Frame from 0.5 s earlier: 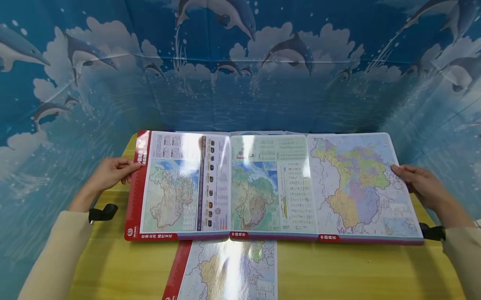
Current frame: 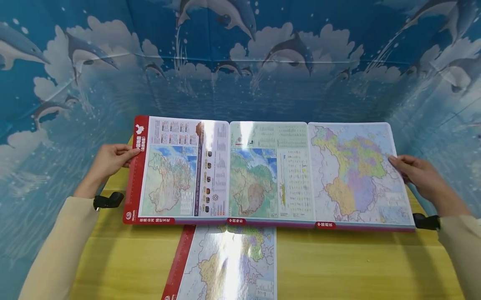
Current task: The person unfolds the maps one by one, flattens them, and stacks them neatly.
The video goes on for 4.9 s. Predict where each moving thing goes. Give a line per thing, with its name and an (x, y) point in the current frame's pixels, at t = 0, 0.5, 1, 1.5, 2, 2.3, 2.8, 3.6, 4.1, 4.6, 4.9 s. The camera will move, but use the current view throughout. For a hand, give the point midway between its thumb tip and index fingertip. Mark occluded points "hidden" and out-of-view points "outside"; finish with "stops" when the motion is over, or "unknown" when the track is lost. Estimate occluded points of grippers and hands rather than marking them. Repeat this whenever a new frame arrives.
red-edged tri-fold China map: (269, 173) (261, 166) (254, 162) stops
red-edged tri-fold China map: (224, 267) (224, 267) (224, 267) (224, 267) (224, 267) (224, 267) (224, 267) (224, 267) (233, 248) (242, 254) (241, 252)
left hand: (146, 152) (150, 146) (152, 138) (157, 142) (157, 145) (159, 145) (165, 140) (166, 169) (192, 217) (202, 232) (207, 245)
right hand: (396, 164) (375, 156) (356, 152) (350, 155) (347, 154) (346, 153) (345, 153) (339, 165) (305, 216) (297, 233) (295, 240)

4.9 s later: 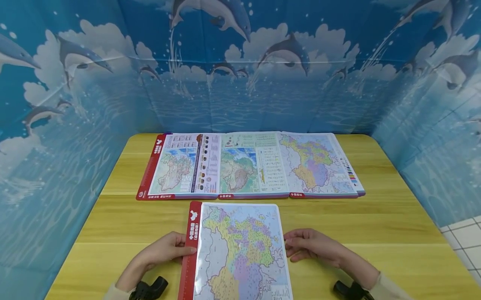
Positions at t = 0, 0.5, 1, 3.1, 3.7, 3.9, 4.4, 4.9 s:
red-edged tri-fold China map: (235, 257) (241, 254) (242, 243) (261, 163) (257, 166) (257, 163) (254, 164) hidden
left hand: (206, 248) (208, 248) (207, 230) (139, 156) (152, 158) (154, 156) (159, 156) unknown
right hand: (293, 241) (288, 251) (298, 240) (387, 157) (369, 157) (362, 155) (353, 155) unknown

